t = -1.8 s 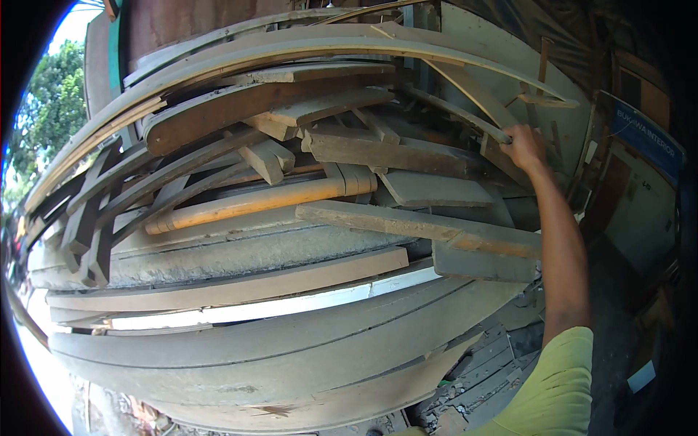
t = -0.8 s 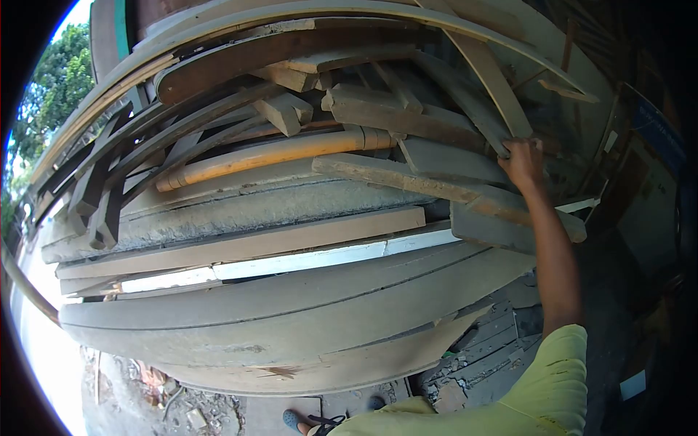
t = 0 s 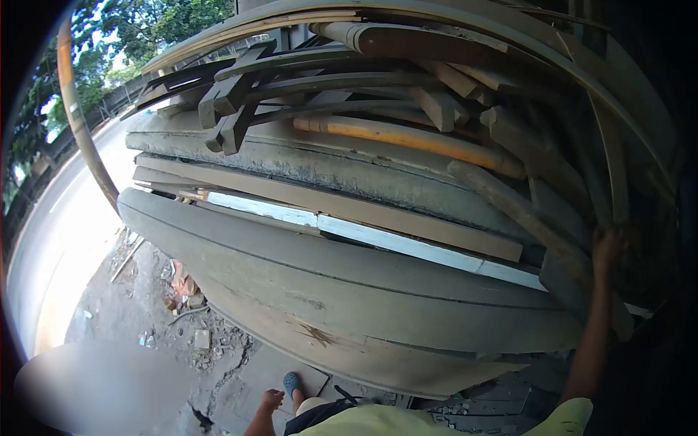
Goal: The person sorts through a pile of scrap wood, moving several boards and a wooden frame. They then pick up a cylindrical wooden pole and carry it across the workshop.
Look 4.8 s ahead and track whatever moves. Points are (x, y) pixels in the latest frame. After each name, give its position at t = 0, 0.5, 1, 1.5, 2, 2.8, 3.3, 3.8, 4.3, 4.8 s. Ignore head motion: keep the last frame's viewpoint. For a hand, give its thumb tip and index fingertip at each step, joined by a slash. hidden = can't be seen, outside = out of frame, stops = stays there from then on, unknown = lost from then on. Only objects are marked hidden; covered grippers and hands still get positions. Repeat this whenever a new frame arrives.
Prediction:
short grey wooden slat: (592, 177) (579, 182) hidden hidden hidden hidden hidden (202, 8) stops
dusty ladder-like wooden frame: (245, 87) (245, 87) (245, 87) (245, 87) (256, 86) (263, 48) (270, 38) (257, 69) (257, 79) (257, 88)
orange cylindrical wooden pole: (412, 138) (412, 138) (412, 138) (412, 138) (412, 138) (406, 127) (400, 121) (369, 125) stops
left hand: (284, 392)/(283, 395) (283, 399)/(281, 401) (219, 311)/(220, 308) (191, 143)/(192, 123) (191, 125)/(206, 104) (186, 70)/(212, 63) (191, 54)/(215, 57) (189, 99)/(210, 98) (193, 118)/(211, 113) (197, 125)/(208, 116)
right hand: (601, 231)/(609, 218) (595, 232)/(609, 219) (416, 237)/(431, 225) (334, 195)/(338, 194) (375, 232)/(372, 232) (358, 99)/(361, 103) (352, 97)/(357, 104) (342, 77)/(368, 67) (320, 46)/(325, 14) (322, 53)/(323, 22)

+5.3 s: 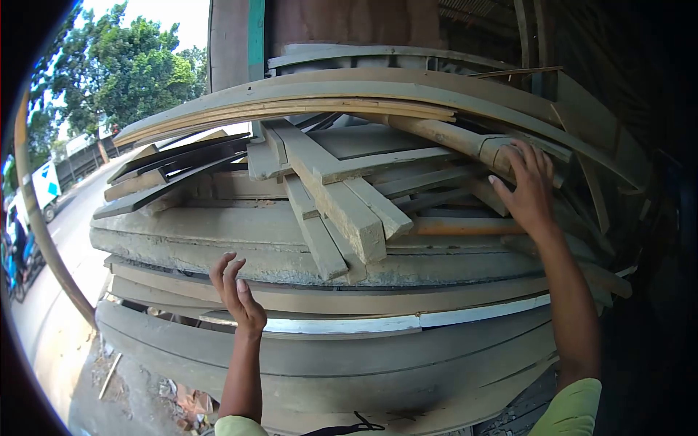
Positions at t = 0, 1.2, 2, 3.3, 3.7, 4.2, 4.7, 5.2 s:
bundle of long plywood strips: (349, 98) (298, 89) (338, 26) (363, 410) outside outside outside outside
left hand: (240, 281)/(244, 261) (173, 375)/(176, 372) (138, 73)/(124, 26) (137, 363)/(121, 348) outside outside outside/(242, 429) outside/(249, 429)
right hand: (500, 179)/(507, 147) (404, 109)/(397, 84) (447, 78)/(449, 43) outside outside outside outside outside

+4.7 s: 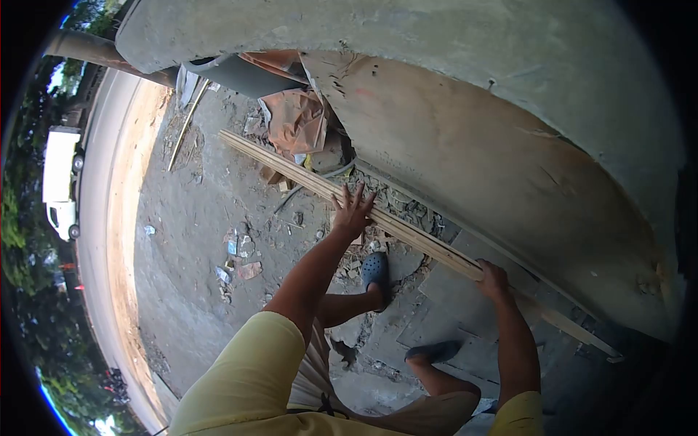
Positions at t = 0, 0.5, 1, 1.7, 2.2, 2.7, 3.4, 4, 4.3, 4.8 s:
bundle of long plywood strips: (409, 234) (416, 217) hidden hidden hidden hidden hidden hidden hidden hidden
left hand: (373, 223)/(376, 191) (384, 210)/(380, 189) (325, 263)/(322, 251) unknown
right hand: (478, 281)/(479, 262) (469, 257)/(469, 239) (467, 289)/(475, 273) unknown

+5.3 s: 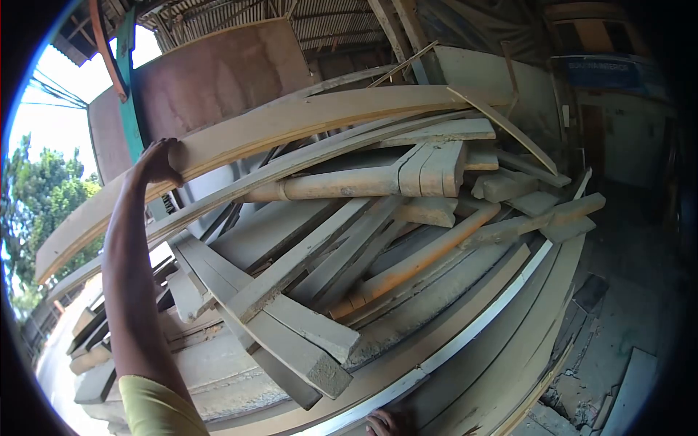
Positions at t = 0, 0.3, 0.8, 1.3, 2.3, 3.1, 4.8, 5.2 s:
long brown plank with crosspiece: (262, 125) (244, 118) (205, 181) (231, 254) hidden outside outside outside
left hand: (176, 185)/(179, 144) (136, 193)/(141, 113) unknown
right hand: (370, 426)/(372, 418) (372, 429)/(373, 421) (511, 224)/(474, 226) (513, 181)/(483, 175) outside outside outside (503, 434)/(514, 420)

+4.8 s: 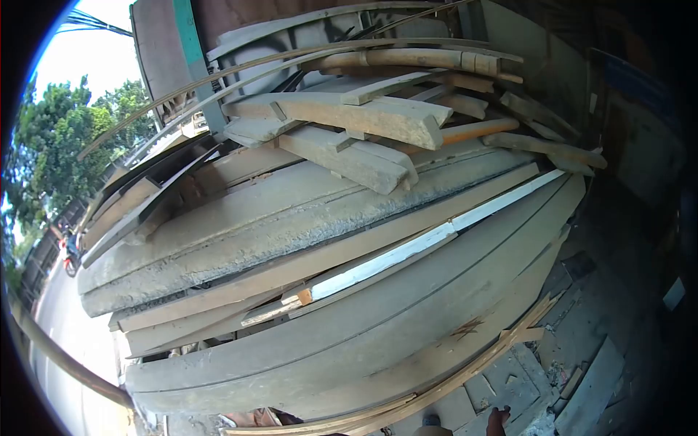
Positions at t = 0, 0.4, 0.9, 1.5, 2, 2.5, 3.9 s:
long narrow grey board: (273, 58) (273, 58) (337, 40) (304, 23) (263, 60) (370, 282) (358, 427)
left hand: outside (227, 195)/(221, 165) (243, 68)/(237, 59) (107, 87)/(100, 84) unknown
right hand: (493, 412)/(506, 407) (519, 295)/(527, 287) (522, 353)/(525, 349) (490, 250)/(487, 248) (441, 23)/(431, 35) (553, 159)/(539, 147) (430, 390)/(431, 393)

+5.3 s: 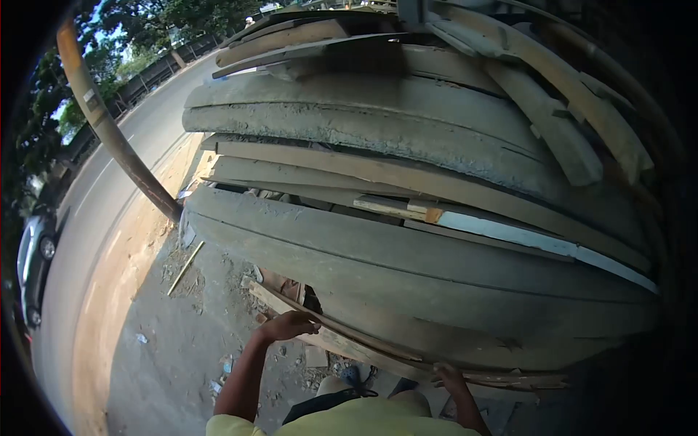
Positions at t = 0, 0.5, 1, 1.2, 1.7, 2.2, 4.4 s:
wide thin plywood board: (530, 10) (530, 10) (530, 10) (513, 2) (530, 10) outside (583, 267)
left hand: (315, 328)/(318, 324) (443, 30)/(437, 15) (451, 18)/(443, 2) (457, 7)/outside outside outside (168, 263)/(171, 245)
right hand: (436, 369)/(435, 368) (508, 262)/(517, 253) (484, 257)/(496, 247) (486, 253)/(498, 244) (489, 251)/(506, 236) (483, 255)/(499, 241) (603, 356)/(591, 345)

